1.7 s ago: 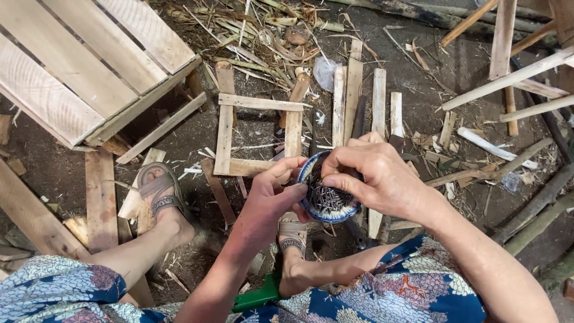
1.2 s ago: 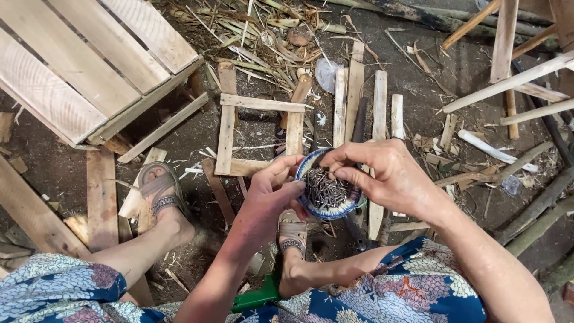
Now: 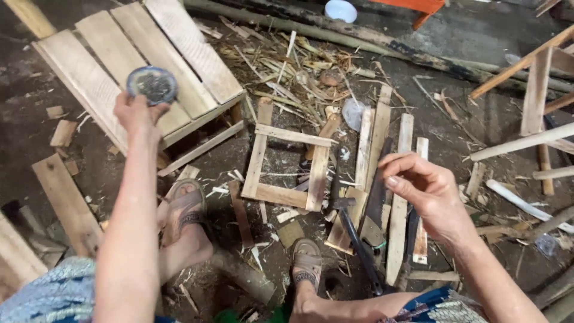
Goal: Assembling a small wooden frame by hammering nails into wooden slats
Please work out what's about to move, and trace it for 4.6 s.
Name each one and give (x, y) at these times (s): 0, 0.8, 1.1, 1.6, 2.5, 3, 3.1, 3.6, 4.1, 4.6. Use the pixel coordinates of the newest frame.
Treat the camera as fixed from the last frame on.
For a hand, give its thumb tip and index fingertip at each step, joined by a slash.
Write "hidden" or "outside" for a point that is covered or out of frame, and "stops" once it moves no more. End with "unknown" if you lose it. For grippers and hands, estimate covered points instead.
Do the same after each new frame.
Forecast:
small metal nail: (380, 171) (375, 164) (365, 170) hidden hidden hidden hidden hidden hidden hidden
left hand: (143, 100)/(134, 87) (326, 147)/(328, 142) (365, 171)/(366, 165) (251, 143)/(250, 136) (254, 123)/(253, 121) (255, 123)/(255, 121) (253, 125)/(252, 122) (315, 145)/(315, 142) stops
right hand: (388, 185)/(386, 179) (372, 164)/(376, 158) (364, 168)/(366, 163) (358, 163)/(355, 154) (314, 153)/(327, 141) (315, 148)/(329, 135) (313, 147)/(326, 134) (313, 151)/(324, 134) (314, 152)/(326, 134) (330, 156)/(342, 146)

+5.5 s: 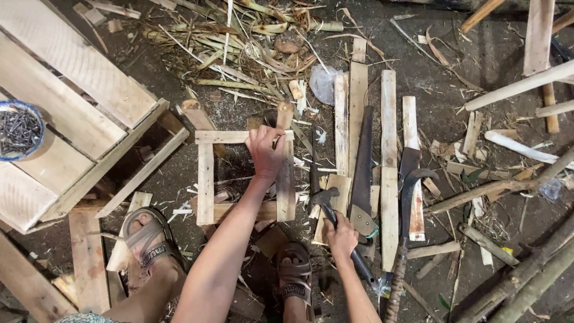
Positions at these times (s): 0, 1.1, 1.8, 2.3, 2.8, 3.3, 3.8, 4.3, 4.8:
claw hammer: (342, 232) (315, 175) (304, 154) (305, 151) (304, 152) (304, 154) (300, 149) (297, 147) (311, 166)
left hand: (286, 136)/(283, 136) (284, 134)/(281, 133) (283, 134)/(280, 134) (281, 134)/(282, 136) (281, 134)/(281, 134) (279, 135)/(280, 135) (275, 140)/(271, 126) (272, 137)/(270, 126) (274, 140)/(283, 136)
right hand: (327, 221)/(334, 216) (311, 181)/(320, 163) (300, 154)/(302, 137) (304, 158)/(307, 139) (302, 157)/(303, 140) (304, 160)/(306, 142) (297, 156)/(299, 140) (298, 153)/(298, 137) (308, 168)/(313, 152)

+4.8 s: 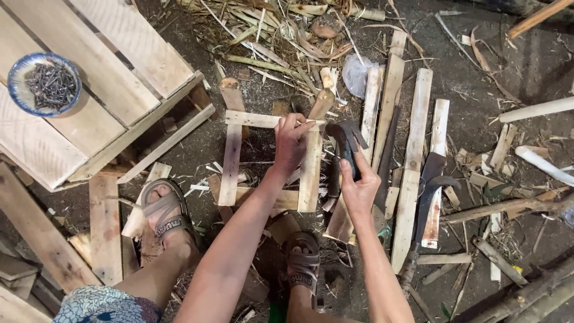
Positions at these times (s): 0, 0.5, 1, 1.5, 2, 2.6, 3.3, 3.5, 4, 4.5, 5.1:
claw hammer: (349, 158) (341, 161) (333, 141) (340, 136) (335, 138) (370, 156) (363, 204) (363, 205) (358, 213) stops
left hand: (308, 128)/(317, 125) (307, 134)/(317, 122) (298, 137)/(305, 115) (292, 137)/(303, 113) (295, 139)/(303, 112) (299, 132)/(313, 116) (297, 139)/(313, 126) (232, 142)/(220, 119) (237, 157)/(231, 141) (231, 158)/(232, 150) (230, 164)/(240, 173)
right hand: (341, 161)/(349, 145) (336, 166)/(343, 151) (331, 148)/(332, 129) (338, 147)/(343, 133) (331, 145)/(335, 127) (363, 164)/(371, 148) (351, 187)/(361, 183) (348, 170)/(353, 159) (317, 173)/(325, 158) (319, 171)/(325, 157) (315, 172)/(315, 165)

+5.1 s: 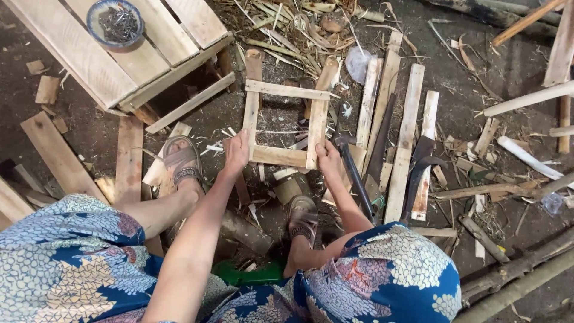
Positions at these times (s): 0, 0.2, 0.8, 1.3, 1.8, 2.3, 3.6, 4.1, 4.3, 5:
small wooden frame: (284, 121) (283, 121) (287, 117) (288, 103) (295, 113) (293, 109) (285, 127) stops
left hand: (245, 129)/(252, 141) (247, 132)/(254, 140) (248, 132)/(259, 143) (249, 108)/(252, 122) (261, 89)/(264, 111) (257, 129)/(255, 123) (263, 82)/(249, 79) (263, 86)/(257, 81) (264, 86)/(259, 82) (263, 85)/(258, 77)
right hand: (318, 144)/(318, 140) (319, 143)/(319, 139) (319, 143)/(319, 142) (322, 130)/(321, 132) (342, 115)/(334, 124) (325, 140)/(322, 140) (324, 106)/(333, 99) stops

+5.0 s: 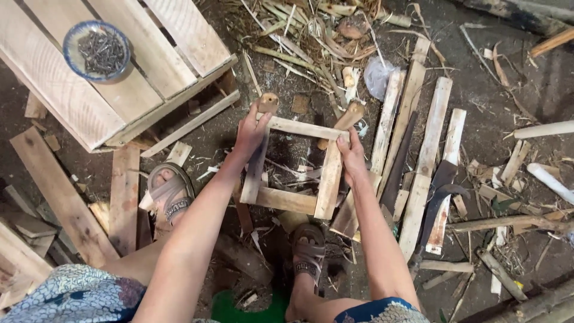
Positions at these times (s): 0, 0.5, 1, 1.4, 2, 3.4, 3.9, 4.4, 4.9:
short pale wooden slat: (163, 176) (163, 176) (163, 176) (167, 166) (242, 156) (191, 190) stops
narrow brown wooden slat: (243, 209) (243, 209) (243, 209) (243, 209) (243, 209) (213, 159) (246, 155) (317, 206) (292, 238)
left hand: (270, 111)/(264, 98) (270, 110)/(264, 99) (181, 158)/(181, 151) (170, 167)/(167, 160) (228, 141)/(235, 149) (218, 174)/(217, 164) (244, 174)/(242, 158) (311, 191)/(306, 165) (271, 175)/(293, 172)
right hand: (340, 136)/(347, 123) (341, 134)/(350, 121) (342, 133)/(350, 123) (347, 143)/(344, 137) (339, 166)/(328, 162) (353, 192)/(346, 186) (345, 195)/(337, 189) (319, 225)/(316, 215) (354, 238)/(349, 227)

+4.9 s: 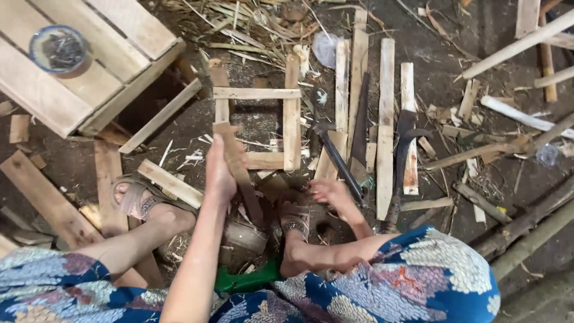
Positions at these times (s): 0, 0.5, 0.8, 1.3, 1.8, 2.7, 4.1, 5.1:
claw hammer: (338, 161) (337, 153) (343, 148) (342, 158) stops
narrow brown wooden slat: (239, 173) (241, 163) (222, 159) (216, 136) (221, 130) (232, 157) (225, 156) (219, 160)
dark-bladed knife: (313, 139) (313, 139) (313, 139) (312, 128) (356, 126) (290, 175) (262, 178) (264, 199)
left hand: (216, 131)/(238, 128) (220, 124)/(240, 122) (195, 122)/(216, 118) (184, 96)/(205, 86) (193, 90)/(236, 72) (207, 125)/(240, 93) (199, 130)/(238, 118) (187, 135)/(237, 136)
right hand: (315, 185)/(311, 180) (339, 172)/(351, 170) (335, 152)/(345, 147) (308, 130)/(315, 122) (364, 156)/(355, 127) (289, 217)/(292, 183) (251, 219)/(262, 184) (267, 223)/(246, 201)

